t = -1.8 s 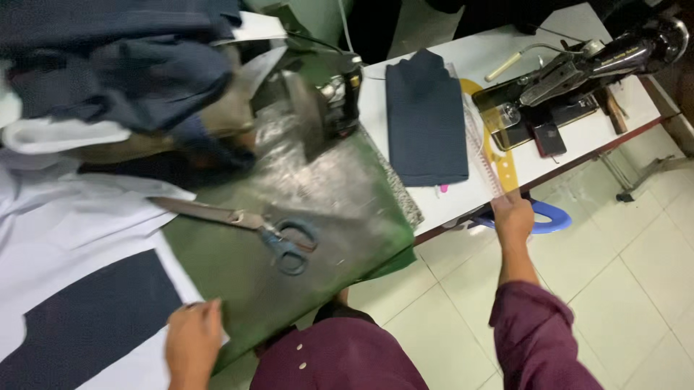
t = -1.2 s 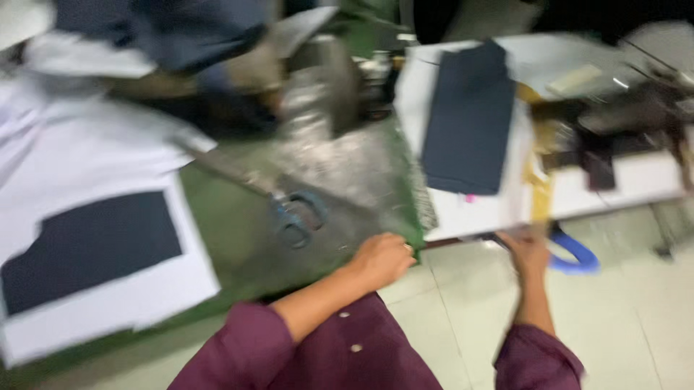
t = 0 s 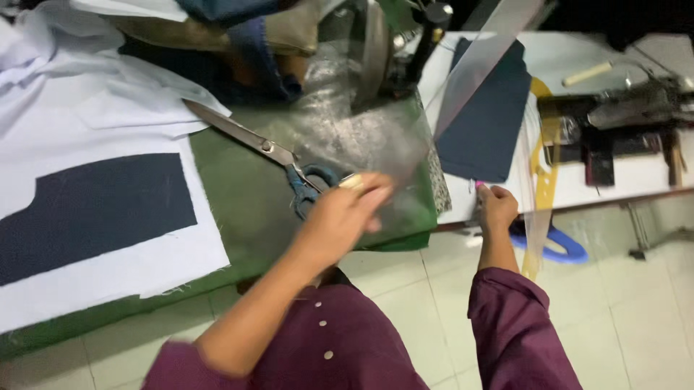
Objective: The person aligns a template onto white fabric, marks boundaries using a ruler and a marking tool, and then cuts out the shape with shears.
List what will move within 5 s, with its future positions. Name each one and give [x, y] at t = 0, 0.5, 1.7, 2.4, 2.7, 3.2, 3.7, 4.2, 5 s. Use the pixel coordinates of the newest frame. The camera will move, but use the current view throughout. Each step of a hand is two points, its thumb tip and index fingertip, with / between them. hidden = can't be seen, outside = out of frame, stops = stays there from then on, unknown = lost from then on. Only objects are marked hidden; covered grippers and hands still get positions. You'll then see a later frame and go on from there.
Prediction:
clear straight ruler with red markings: [455, 97] outside [136, 264] [123, 274] [139, 271] [128, 277] [97, 286] [125, 276] [125, 276]
pink tailor's chalk: [479, 185] hidden [289, 211] [277, 242] [283, 238] [289, 237] [179, 275] [56, 318] outside
left hand: [378, 191]/[390, 190] [66, 331]/[55, 330] outside outside outside outside outside [32, 312]/[28, 309] [29, 296]/[39, 296]
right hand: [477, 185]/[489, 187] [493, 218]/[500, 221] [280, 216]/[289, 211] [268, 239]/[272, 239] [276, 236]/[279, 238] [282, 232]/[284, 234] [179, 269]/[177, 275] [59, 324]/[48, 321] outside

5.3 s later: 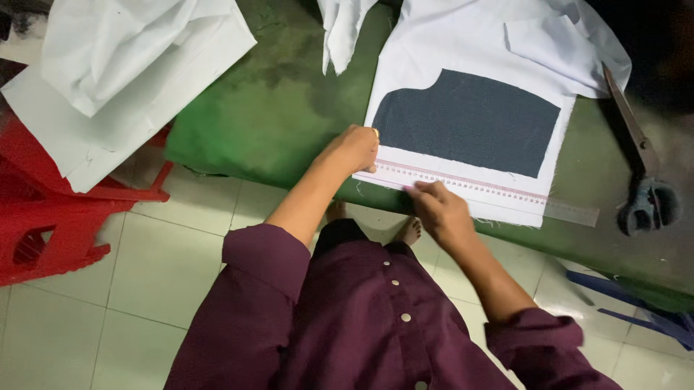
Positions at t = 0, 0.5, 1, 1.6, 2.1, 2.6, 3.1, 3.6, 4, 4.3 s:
clear straight ruler with red markings: [445, 183] [445, 183] [441, 180] [420, 103] [444, 113] stops
pink tailor's chalk: [408, 188] [512, 211] [562, 199] [523, 123] [505, 131] stops
large shears with teal handles: [646, 154] [646, 154] [646, 154] [646, 154] [646, 154] [689, 229] [627, 232] [608, 225] [566, 218] [540, 212]
left hand: [371, 158]/[371, 160] [371, 166]/[369, 165] [376, 175]/[373, 159] [387, 118]/[383, 101] [437, 182]/[424, 159] [540, 242]/[534, 238] [542, 223]/[537, 221] [529, 224]/[530, 224] [530, 224]/[532, 222] [534, 224]/[537, 227]
right hand: [416, 201]/[409, 196] [521, 220]/[515, 215] [565, 202]/[574, 201] [534, 123]/[540, 125] [640, 219]/[656, 195] outside outside/[652, 244] [683, 254]/[669, 247] [643, 244]/[623, 240] [607, 238]/[583, 231]

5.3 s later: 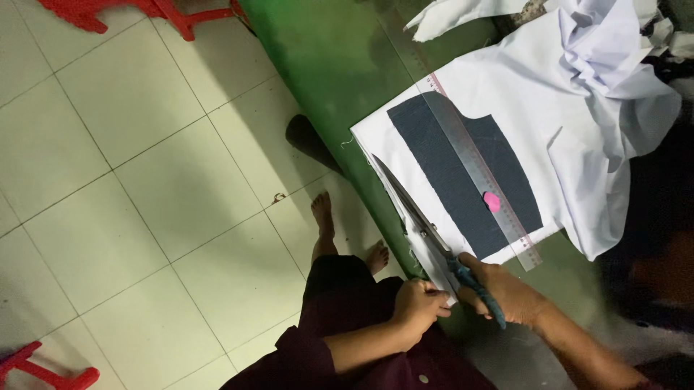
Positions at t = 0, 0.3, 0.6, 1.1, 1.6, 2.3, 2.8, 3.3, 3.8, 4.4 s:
large shears with teal handles: [436, 238] [452, 262] [473, 277] [461, 268] [433, 248] [414, 210] [409, 202] [530, 342] [589, 359] [597, 369]
thin white fabric strip: [421, 247] [419, 247] [419, 252] [415, 243] [410, 240] [409, 239] [410, 238] [231, 83] outside outside
left hand: [447, 293]/[447, 302] [447, 294]/[447, 305] [413, 277]/[406, 285] [381, 177]/[376, 176] [378, 176]/[373, 179] [379, 178]/[373, 178] [379, 179]/[374, 180] [239, 69]/[240, 74] [412, 91]/[410, 32] [339, 19]/outside
right hand: [466, 298]/[460, 279] [486, 320]/[483, 320] [513, 343]/[491, 322] [491, 352]/[468, 295] [473, 314]/[459, 299] [444, 262]/[440, 258] [433, 252]/[431, 248] [508, 371]/[532, 364] outside [493, 201]/[520, 199]

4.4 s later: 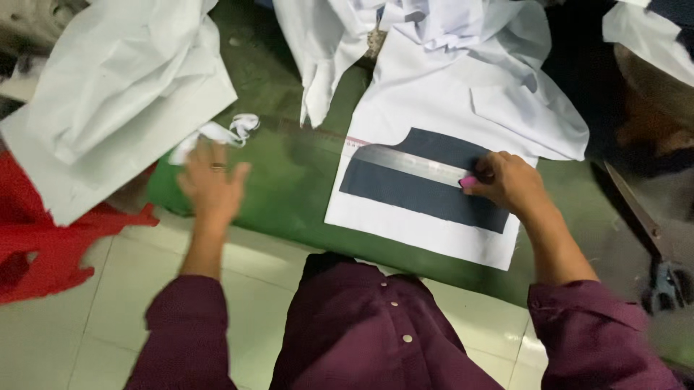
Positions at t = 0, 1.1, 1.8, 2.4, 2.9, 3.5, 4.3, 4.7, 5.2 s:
pink tailor's chalk: [467, 182] [584, 233] stops
left hand: [246, 166]/[220, 142] [348, 217]/[336, 191] [345, 238]/[354, 223] [346, 199]/[347, 184] [341, 195]/[334, 180] [331, 187]/[325, 199] [336, 191]/[336, 187] [329, 196]/[344, 188] [383, 185]/[371, 171]
right hand: [465, 190]/[483, 171] [652, 302]/[683, 269] [554, 284]/[555, 261] [499, 250]/[500, 243] [503, 235]/[509, 245] [503, 236]/[511, 243] [483, 230]/[494, 212] [457, 237]/[496, 214] [457, 240]/[495, 215]

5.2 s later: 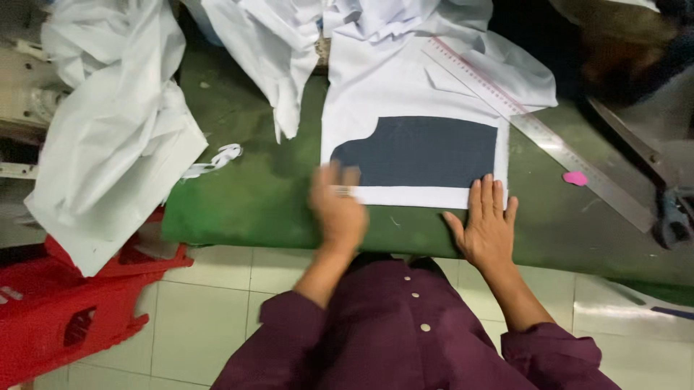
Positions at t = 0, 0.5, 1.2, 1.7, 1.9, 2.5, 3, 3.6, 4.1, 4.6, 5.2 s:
large shears with teal handles: [660, 168] [660, 168] [653, 183] [506, 317] [490, 275] [486, 271] [489, 251] [485, 223] [506, 217] [573, 152] [565, 146]
left hand: [357, 179]/[343, 169] [462, 234]/[462, 196] [462, 235]/[464, 194] [460, 236]/[461, 194] [459, 236]/[461, 193] [458, 237]/[460, 194] [459, 237]/[461, 193] [458, 237]/[459, 192] [458, 236]/[458, 191] [466, 169]/[444, 158] [464, 156]/[420, 129]
right hand: [445, 214]/[476, 182] [475, 208]/[495, 183] [663, 246]/[675, 209] [507, 374]/[493, 365] [479, 331]/[479, 328] [481, 329]/[470, 316] [476, 301]/[470, 291] [472, 272]/[470, 272] [507, 269]/[515, 275] [644, 183]/[610, 166] [633, 172]/[608, 161]

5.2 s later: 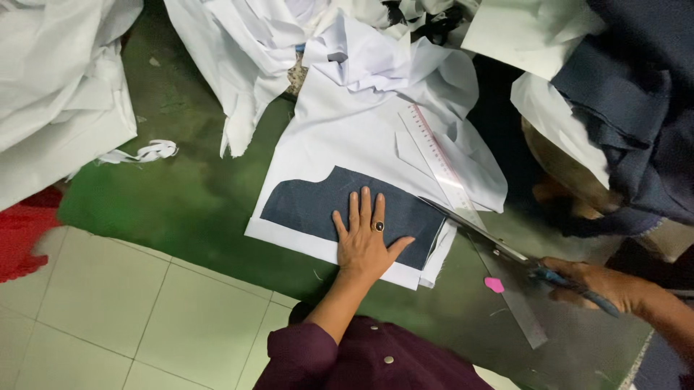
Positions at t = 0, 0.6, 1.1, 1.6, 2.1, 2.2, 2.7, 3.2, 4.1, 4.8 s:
large shears with teal handles: [505, 250] [487, 229] [467, 214] [452, 204] [429, 188] [413, 181] [368, 164] [377, 154] [557, 266] [564, 273]
large white fabric: [376, 146] [376, 146] [376, 146] [376, 146] [376, 146] [376, 146] [376, 146] [386, 115] [394, 119] [396, 113]
left hand: [411, 238]/[379, 195] [412, 239]/[379, 195] [412, 239]/[379, 195] [411, 238]/[376, 194] [410, 239]/[377, 195] [409, 239]/[376, 194] [408, 240]/[376, 195] [409, 241]/[377, 195] [382, 159]/[373, 162] [395, 154]/[390, 150]
right hand: [551, 297]/[536, 277] [536, 273]/[526, 253] [515, 253]/[499, 236] [499, 237]/[494, 235] [470, 220]/[456, 200] [455, 217]/[445, 200] [412, 192]/[399, 171] [416, 191]/[412, 172] [556, 323]/[576, 288] [492, 286]/[503, 287]

